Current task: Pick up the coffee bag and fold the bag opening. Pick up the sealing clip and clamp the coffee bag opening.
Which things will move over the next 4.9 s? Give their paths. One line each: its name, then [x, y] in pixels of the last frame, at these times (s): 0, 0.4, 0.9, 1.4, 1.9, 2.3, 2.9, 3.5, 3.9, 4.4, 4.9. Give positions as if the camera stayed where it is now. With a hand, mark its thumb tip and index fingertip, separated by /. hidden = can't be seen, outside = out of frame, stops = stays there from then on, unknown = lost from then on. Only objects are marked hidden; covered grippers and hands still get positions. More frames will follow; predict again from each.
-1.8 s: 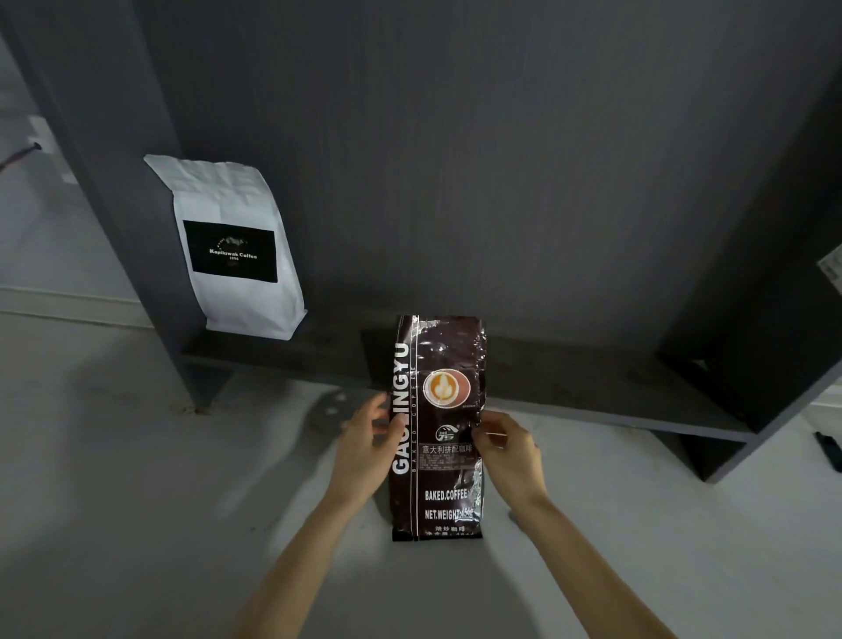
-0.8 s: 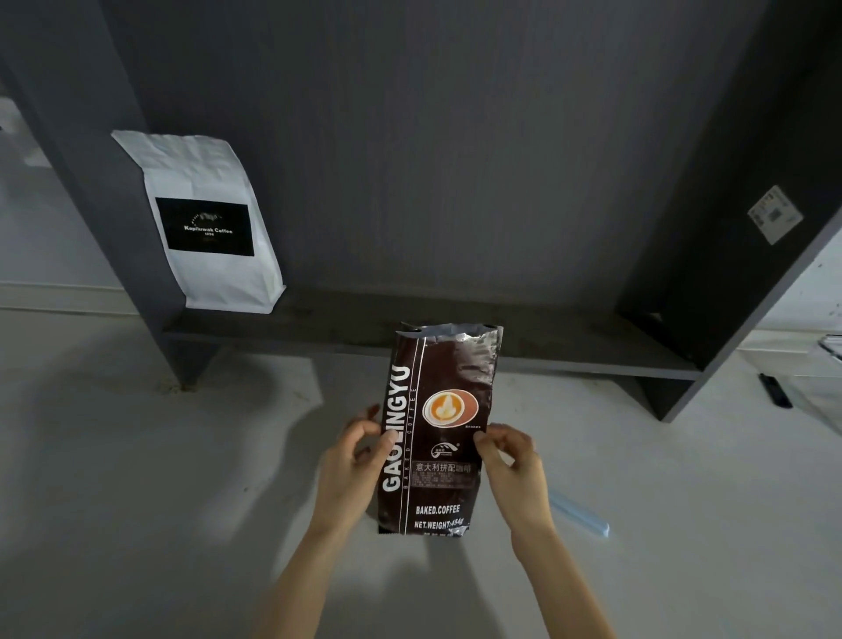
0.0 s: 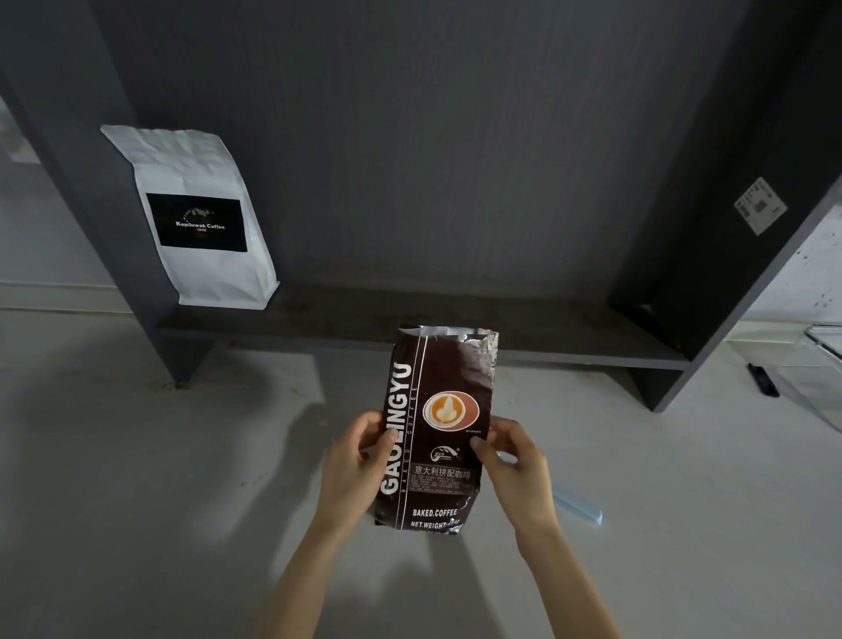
brown coffee bag: [437, 432] [437, 442] [437, 471] [435, 464] [436, 466] [440, 465] [436, 459] [435, 453] [433, 418] [425, 392] [423, 387]
light blue sealing clip: [568, 502] [568, 502] [568, 502] [568, 502] [568, 502] [568, 502] [568, 502] [530, 472] [526, 465] [518, 458] [520, 454]
left hand: [396, 431]/[399, 425] [398, 409]/[405, 397] [377, 418]/[406, 415] [403, 428]/[403, 388] [402, 444]/[406, 425] [403, 441]/[405, 424] [403, 438]/[412, 428] [399, 425]/[403, 409] [406, 378]/[389, 370] [394, 356]/[386, 354] [367, 335]/[351, 325]
right hand: [474, 434]/[476, 422] [487, 411]/[489, 400] [498, 427]/[480, 425] [483, 424]/[480, 404] [471, 447]/[472, 434] [478, 445]/[477, 428] [490, 433]/[479, 423] [542, 497]/[542, 472] [545, 487]/[535, 470] [539, 482]/[526, 464] [536, 476]/[526, 458]

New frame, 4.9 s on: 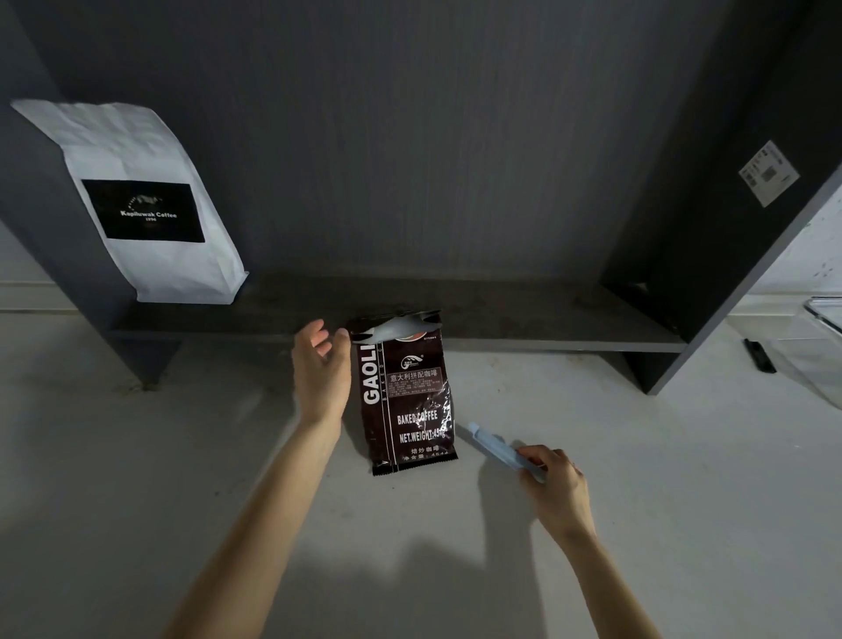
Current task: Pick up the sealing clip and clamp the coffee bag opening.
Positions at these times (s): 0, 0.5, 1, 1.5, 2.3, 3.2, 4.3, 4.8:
brown coffee bag: [404, 393] [404, 393] [404, 393] [404, 393] [404, 393] [404, 393] [412, 406] [418, 419]
light blue sealing clip: [508, 453] [463, 443] [441, 447] [432, 445] [410, 443] [425, 383] [491, 345] [458, 360]
left hand: [339, 332]/[323, 321] [422, 415]/[430, 411] [395, 417]/[411, 408] [379, 421]/[390, 420] [340, 415]/[356, 405] [324, 351]/[346, 350] [381, 370]/[384, 358] [384, 390]/[385, 363]
right hand: [526, 472]/[516, 452] [482, 454]/[470, 436] [463, 456]/[450, 432] [449, 450]/[438, 426] [465, 464]/[451, 449] [491, 409]/[484, 411] [546, 388]/[534, 385] [519, 388]/[512, 378]

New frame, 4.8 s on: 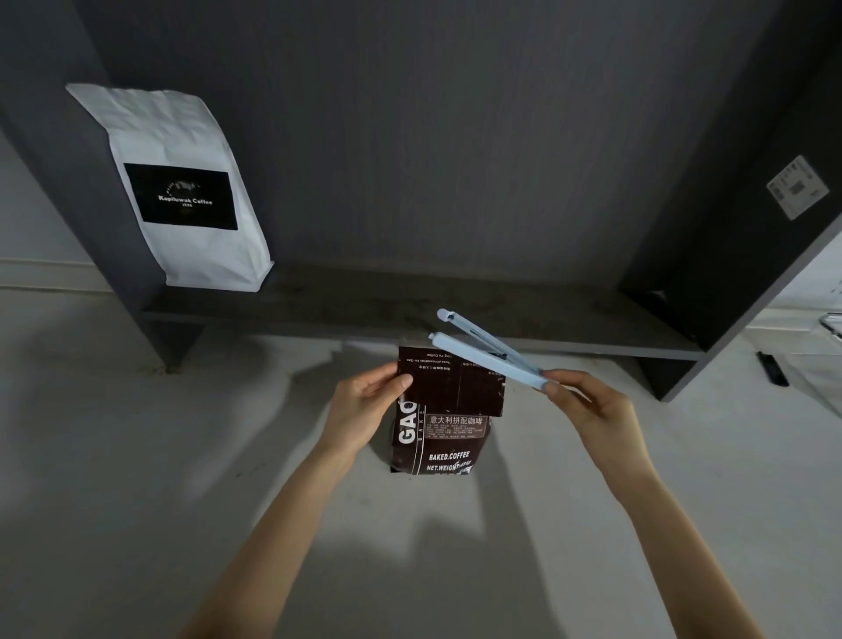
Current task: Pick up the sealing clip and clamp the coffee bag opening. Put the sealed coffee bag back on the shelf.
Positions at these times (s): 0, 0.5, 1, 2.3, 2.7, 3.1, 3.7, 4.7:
brown coffee bag: [445, 411] [447, 416] [446, 416] [445, 417] [444, 417] [444, 418] [441, 402] [311, 214]
light blue sealing clip: [488, 354] [456, 372] [445, 372] [443, 371] [444, 373] [443, 373] [435, 344] [298, 147]
left hand: [411, 381]/[411, 356] [410, 386]/[412, 364] [412, 386]/[412, 365] [405, 372]/[410, 364] [407, 374]/[410, 367] [413, 383]/[413, 366] [408, 442]/[400, 418] [284, 251]/[279, 232]
right hand: [543, 385]/[537, 376] [514, 379]/[510, 368] [503, 374]/[506, 360] [500, 376]/[498, 365] [500, 376]/[497, 363] [497, 382]/[500, 357] [472, 441]/[478, 407] [361, 253]/[356, 221]

